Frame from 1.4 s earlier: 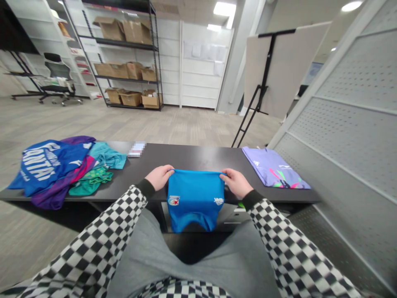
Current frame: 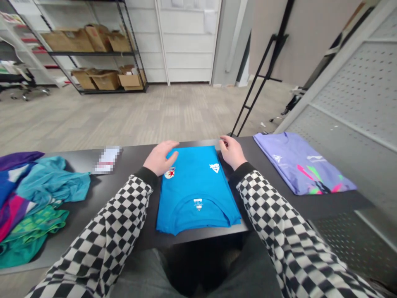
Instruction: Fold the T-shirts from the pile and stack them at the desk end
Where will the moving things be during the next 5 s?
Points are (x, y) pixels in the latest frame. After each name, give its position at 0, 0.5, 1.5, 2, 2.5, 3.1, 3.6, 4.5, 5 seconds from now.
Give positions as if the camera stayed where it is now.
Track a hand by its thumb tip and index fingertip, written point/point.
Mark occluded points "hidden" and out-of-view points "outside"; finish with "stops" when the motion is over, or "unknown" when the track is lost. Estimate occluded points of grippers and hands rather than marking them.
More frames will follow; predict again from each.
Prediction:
cyan T-shirt with chest logos: (196, 187) (195, 184) (205, 183) (208, 184) (206, 182) (203, 193) (267, 235) (299, 129) (288, 151)
left hand: (176, 152)/(178, 146) (176, 162)/(176, 154) (222, 295)/(234, 277) (177, 196)/(179, 182) (175, 240)/(178, 219) unknown
right hand: (221, 141)/(219, 137) (194, 232)/(195, 229) (232, 163)/(227, 160) (225, 216)/(227, 190) (235, 203)/(223, 179) (254, 231)/(243, 226) outside (376, 139)/(366, 140) (346, 172)/(333, 170)

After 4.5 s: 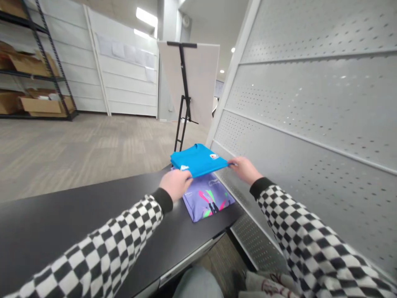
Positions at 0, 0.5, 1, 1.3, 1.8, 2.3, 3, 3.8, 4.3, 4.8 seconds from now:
cyan T-shirt with chest logos: (198, 161) (199, 179) (201, 188) (202, 190) (203, 193) (198, 187) stops
left hand: (191, 180)/(188, 181) (194, 193)/(192, 195) (197, 217)/(200, 221) (196, 222)/(197, 226) (202, 226)/(197, 231) (206, 220)/(198, 196) (179, 222)/(186, 210) (150, 226)/(156, 214) (150, 226)/(155, 216) (143, 218)/(145, 218)
right hand: (230, 165)/(227, 167) (228, 190)/(224, 189) (235, 202)/(229, 200) (236, 204)/(230, 203) (237, 208)/(231, 206) (204, 200)/(210, 188) (201, 198)/(211, 183) (188, 180)/(199, 172) (188, 180)/(199, 173) unknown

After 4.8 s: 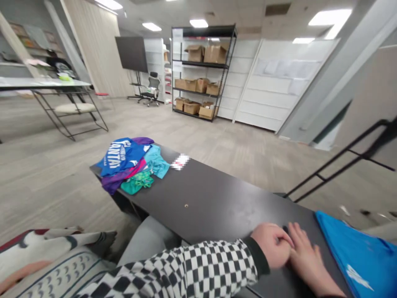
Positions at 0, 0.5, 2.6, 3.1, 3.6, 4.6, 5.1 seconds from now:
royal blue marathon T-shirt: (121, 155) (121, 155) (121, 155) (137, 146) (129, 111) (142, 103) (153, 96)
pile of turquoise, purple and green T-shirts: (141, 171) (141, 171) hidden (146, 165) (138, 151) (138, 164) (138, 164)
left hand: (287, 247)/(293, 251) (209, 205)/(211, 208) unknown

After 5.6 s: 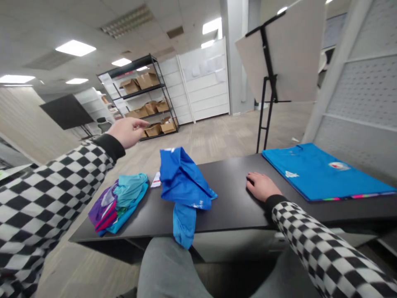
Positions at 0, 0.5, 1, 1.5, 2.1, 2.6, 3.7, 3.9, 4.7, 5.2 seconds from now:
royal blue marathon T-shirt: (184, 189) (184, 189) (184, 189) (184, 189) (193, 208) (197, 205) (203, 246) (214, 249) (211, 264) (203, 246)
left hand: (146, 125)/(142, 127) (185, 236)/(189, 237) (195, 284)/(202, 283) (199, 287)/(203, 287) (198, 290)/(204, 293) (183, 214)/(182, 207) (220, 288)/(223, 283) (192, 248)/(200, 239) (158, 218)/(158, 233) (165, 220)/(167, 225)
right hand: (248, 182)/(245, 178) (250, 181)/(246, 177) (249, 184)/(246, 184) (220, 207)/(218, 204) (219, 207)/(220, 208) (218, 209)/(220, 214) (240, 284)/(226, 276) (267, 252)/(261, 250) (285, 216)/(288, 229) (266, 205)/(266, 211)

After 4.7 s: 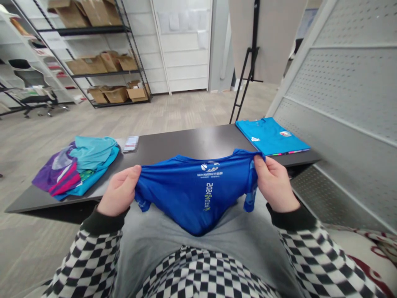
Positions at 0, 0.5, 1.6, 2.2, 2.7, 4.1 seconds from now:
royal blue marathon T-shirt: (198, 189) (191, 183) (192, 186) (190, 175) (190, 168) (192, 155)
left hand: (141, 166)/(140, 182) (148, 171)/(149, 177) (139, 175)/(141, 176) (131, 157)/(132, 157) (122, 141)/(124, 143) (139, 113)/(140, 116)
right hand: (254, 155)/(252, 168) (240, 152)/(238, 160) (239, 161)/(242, 168) (243, 144)/(244, 149) (255, 127)/(255, 132) (237, 104)/(239, 111)

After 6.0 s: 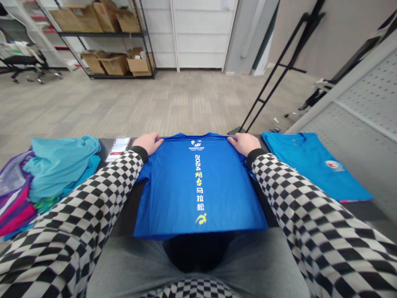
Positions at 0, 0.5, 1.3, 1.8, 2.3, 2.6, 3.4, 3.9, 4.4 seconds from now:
left hand: (163, 140)/(158, 142) (172, 146)/(169, 140) (196, 166)/(189, 152) stops
right hand: (228, 138)/(235, 143) (226, 140)/(231, 137) (199, 163)/(207, 148) (198, 163)/(207, 149) (259, 144)/(255, 142) (264, 158)/(265, 161) (259, 159)/(258, 161) (267, 162)/(265, 165) (266, 155)/(261, 155)

